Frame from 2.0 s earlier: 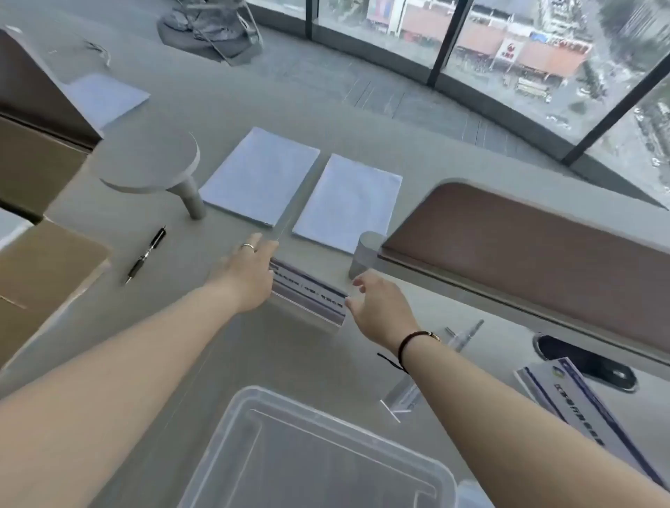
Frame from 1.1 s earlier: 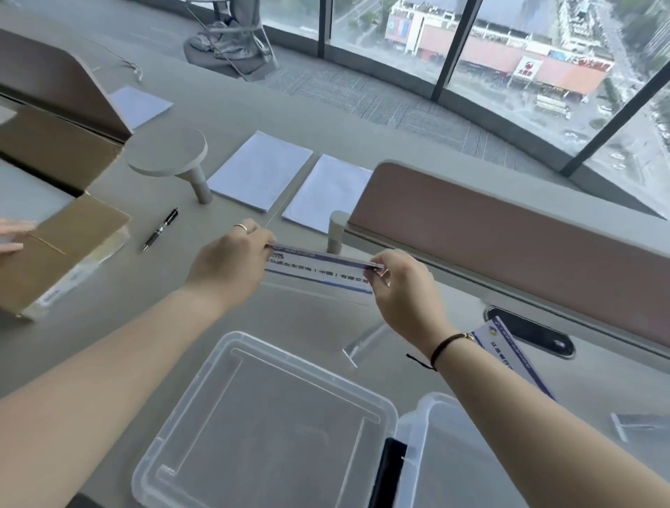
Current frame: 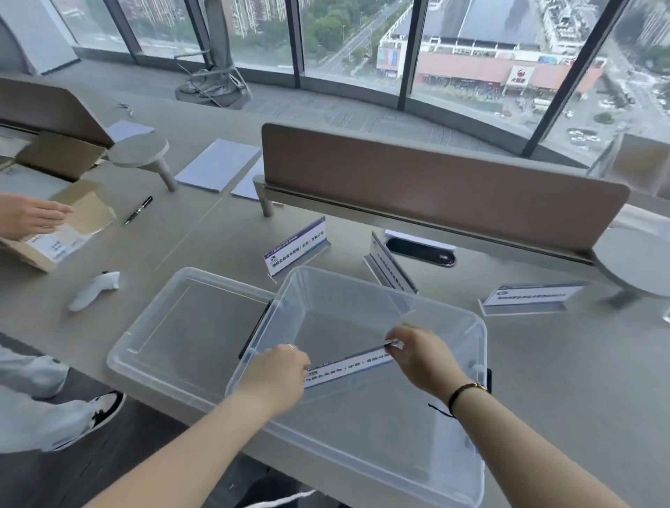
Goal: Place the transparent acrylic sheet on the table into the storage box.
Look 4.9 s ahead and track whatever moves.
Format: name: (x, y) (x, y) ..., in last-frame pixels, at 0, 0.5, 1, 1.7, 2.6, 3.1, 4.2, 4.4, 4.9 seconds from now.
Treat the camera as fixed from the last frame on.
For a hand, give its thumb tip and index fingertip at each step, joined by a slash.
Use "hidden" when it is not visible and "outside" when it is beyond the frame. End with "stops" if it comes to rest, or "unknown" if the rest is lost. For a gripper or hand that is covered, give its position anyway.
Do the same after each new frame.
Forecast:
acrylic name sign with printed card: (349, 367) (339, 374) (327, 368) (298, 352) stops
acrylic name sign with printed card: (296, 249) (296, 249) (296, 249) (296, 249) (296, 249) (296, 249) (298, 242) (300, 231) (320, 227)
left hand: (303, 365)/(302, 375) (298, 381)/(291, 394) (271, 330)/(279, 295) (271, 323)/(273, 290) (275, 319)/(278, 296) (252, 246)/(256, 247) (264, 239)/(265, 244) (263, 224)/(265, 230) (271, 219)/(280, 216)
right hand: (388, 346)/(388, 347) (377, 349)/(375, 341) (332, 353)/(357, 338) (295, 337)/(307, 325) (299, 326)/(300, 338) (316, 230)/(323, 214) (325, 232)/(328, 234) (324, 222)/(329, 221) (348, 225)/(361, 222)

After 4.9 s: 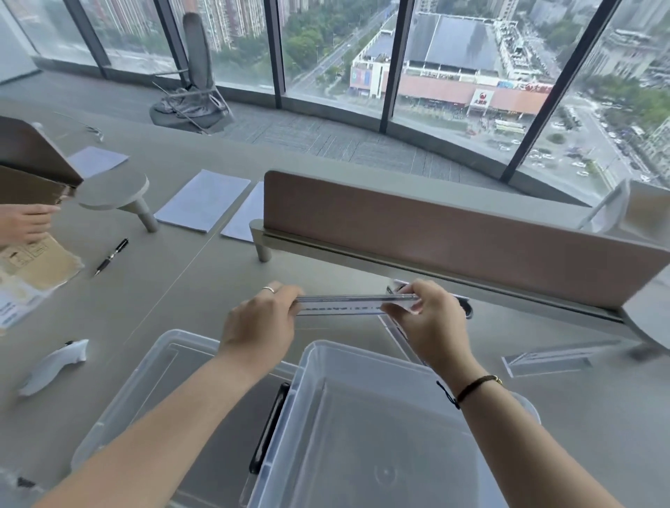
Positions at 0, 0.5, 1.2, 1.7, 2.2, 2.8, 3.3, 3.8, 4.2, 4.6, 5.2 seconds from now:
acrylic name sign with printed card: (351, 308) (398, 408) (383, 481) (378, 472) (359, 458) (337, 449) (333, 449) stops
acrylic name sign with printed card: (398, 327) (398, 327) (398, 327) (398, 327) (398, 327) (398, 327) (398, 327) (398, 327) (398, 327) (412, 339) (425, 310)
left hand: (292, 301)/(301, 295) (339, 410)/(346, 401) outside (324, 457)/(328, 412) (314, 452)/(305, 423) (312, 450)/(302, 424) (313, 450)/(304, 423) (351, 366)/(351, 344) (395, 303)/(404, 291) (382, 300)/(389, 302) (390, 271)/(396, 275)
right hand: (383, 304)/(398, 300) (440, 411)/(459, 403) (425, 475)/(432, 466) (390, 459)/(424, 438) (360, 451)/(382, 415) (336, 440)/(354, 404) (333, 440)/(350, 405) (406, 359)/(403, 371) (436, 353)/(440, 344) (439, 357)/(447, 364) (459, 323)/(464, 339)

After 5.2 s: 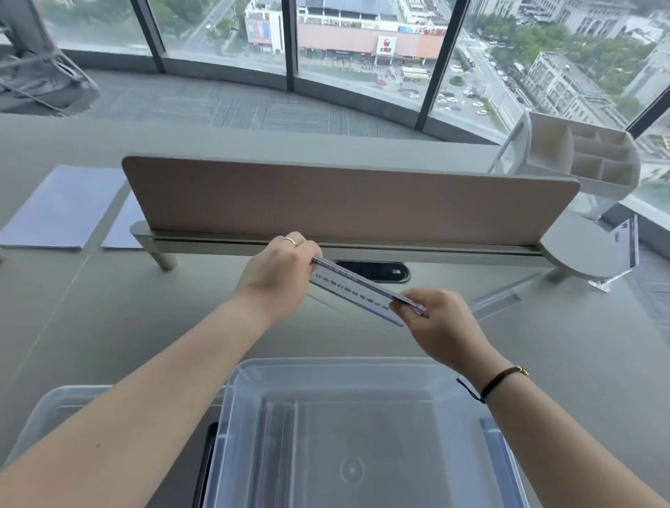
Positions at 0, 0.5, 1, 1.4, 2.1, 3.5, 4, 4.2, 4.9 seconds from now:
acrylic name sign with printed card: (358, 293) (380, 439) (391, 490) (376, 470) (348, 476) (324, 481) stops
left hand: (309, 260)/(318, 262) (314, 384)/(324, 379) (346, 431)/(352, 436) (323, 439)/(321, 404) (297, 489)/(291, 438) (302, 468)/(293, 426) (496, 451)/(492, 428) (609, 463)/(603, 443) outside
right hand: (395, 302)/(404, 319) (428, 444)/(456, 454) outside outside/(402, 494) (343, 507)/(346, 455) (342, 488)/(353, 456) (574, 493)/(560, 479) outside outside

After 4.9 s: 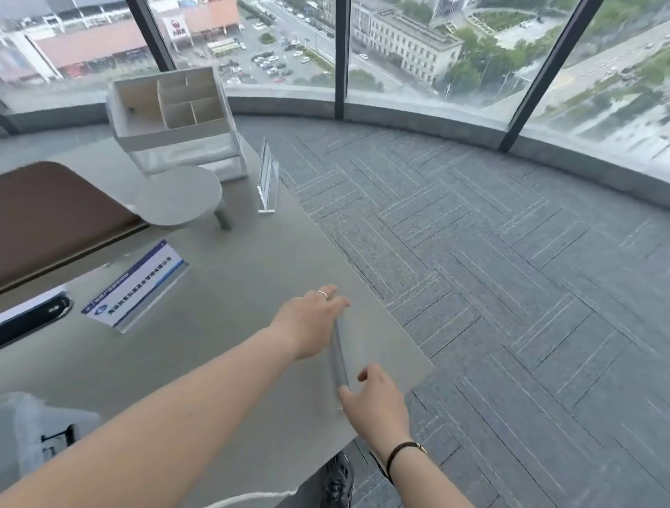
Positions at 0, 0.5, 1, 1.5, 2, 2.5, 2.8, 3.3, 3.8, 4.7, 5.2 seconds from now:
acrylic name sign with printed card: (339, 354) (354, 359) (341, 357) (277, 355) (17, 461) outside outside outside outside outside outside
left hand: (324, 315)/(345, 301) (314, 338)/(320, 336) (285, 341)/(298, 344) (206, 340)/(221, 341) outside outside outside outside outside outside outside
right hand: (345, 385)/(359, 377) (390, 361)/(391, 358) (379, 361)/(375, 368) (305, 357)/(319, 371) (8, 489)/(57, 491) outside outside outside outside outside outside

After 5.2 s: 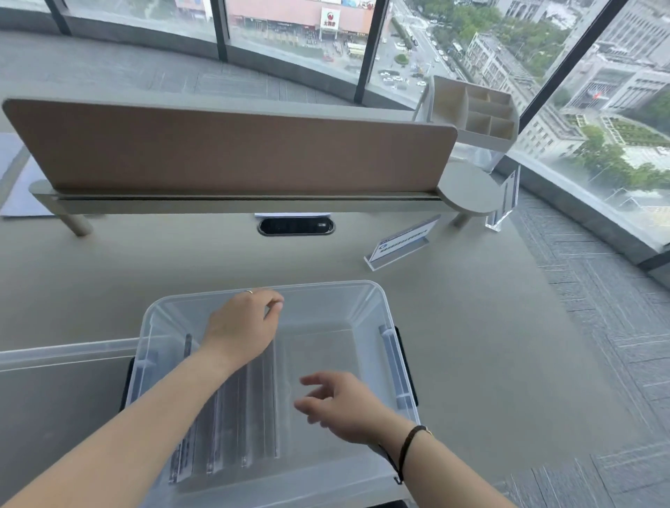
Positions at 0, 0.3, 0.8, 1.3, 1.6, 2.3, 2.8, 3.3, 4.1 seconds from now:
acrylic name sign with printed card: (401, 244) (401, 244) (405, 242) (395, 248) (399, 249) (432, 262) (410, 297) (343, 375) (328, 377)
left hand: (275, 301)/(282, 302) (344, 261)/(348, 267) (406, 245)/(391, 232) (390, 241)/(388, 245) (390, 237)/(386, 243) (414, 231)/(409, 237) (378, 251)/(376, 255) (327, 317)/(328, 321) (313, 324)/(328, 320)
right hand: (296, 400)/(302, 379) (398, 320)/(391, 315) (458, 248)/(454, 236) (436, 231)/(426, 214) (439, 228)/(436, 228) (482, 251)/(488, 256) (471, 289)/(490, 299) (377, 408)/(392, 409) (338, 423)/(341, 412)

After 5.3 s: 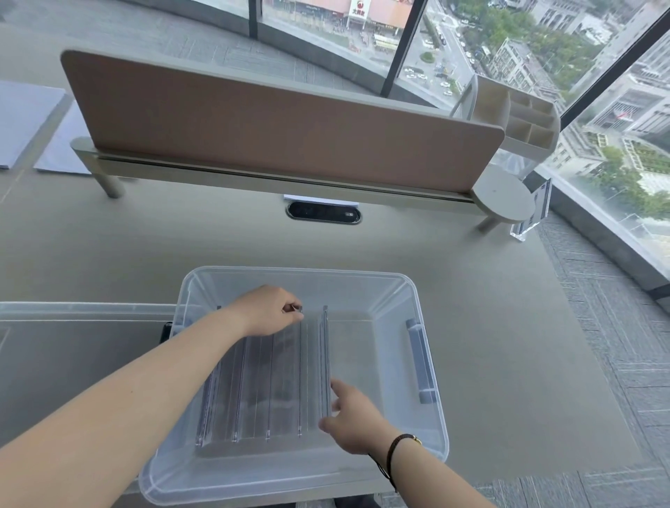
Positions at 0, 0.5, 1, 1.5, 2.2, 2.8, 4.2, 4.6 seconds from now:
acrylic name sign with printed card: (533, 212) (533, 212) (533, 212) (533, 212) (533, 212) (539, 205) (535, 311) (537, 327)
left hand: (302, 313)/(300, 312) (302, 313)/(300, 310) (388, 286)/(385, 288) (527, 278)/(521, 283) (602, 223)/(594, 230) (551, 212)/(542, 214) (529, 296)/(529, 299) (532, 312)/(529, 317)
right hand: (322, 415)/(329, 373) (320, 419)/(328, 375) (407, 388)/(402, 374) (546, 342)/(535, 337) (621, 240)/(613, 238) (573, 197)/(557, 184) (584, 303)/(583, 308) (598, 322)/(594, 327)

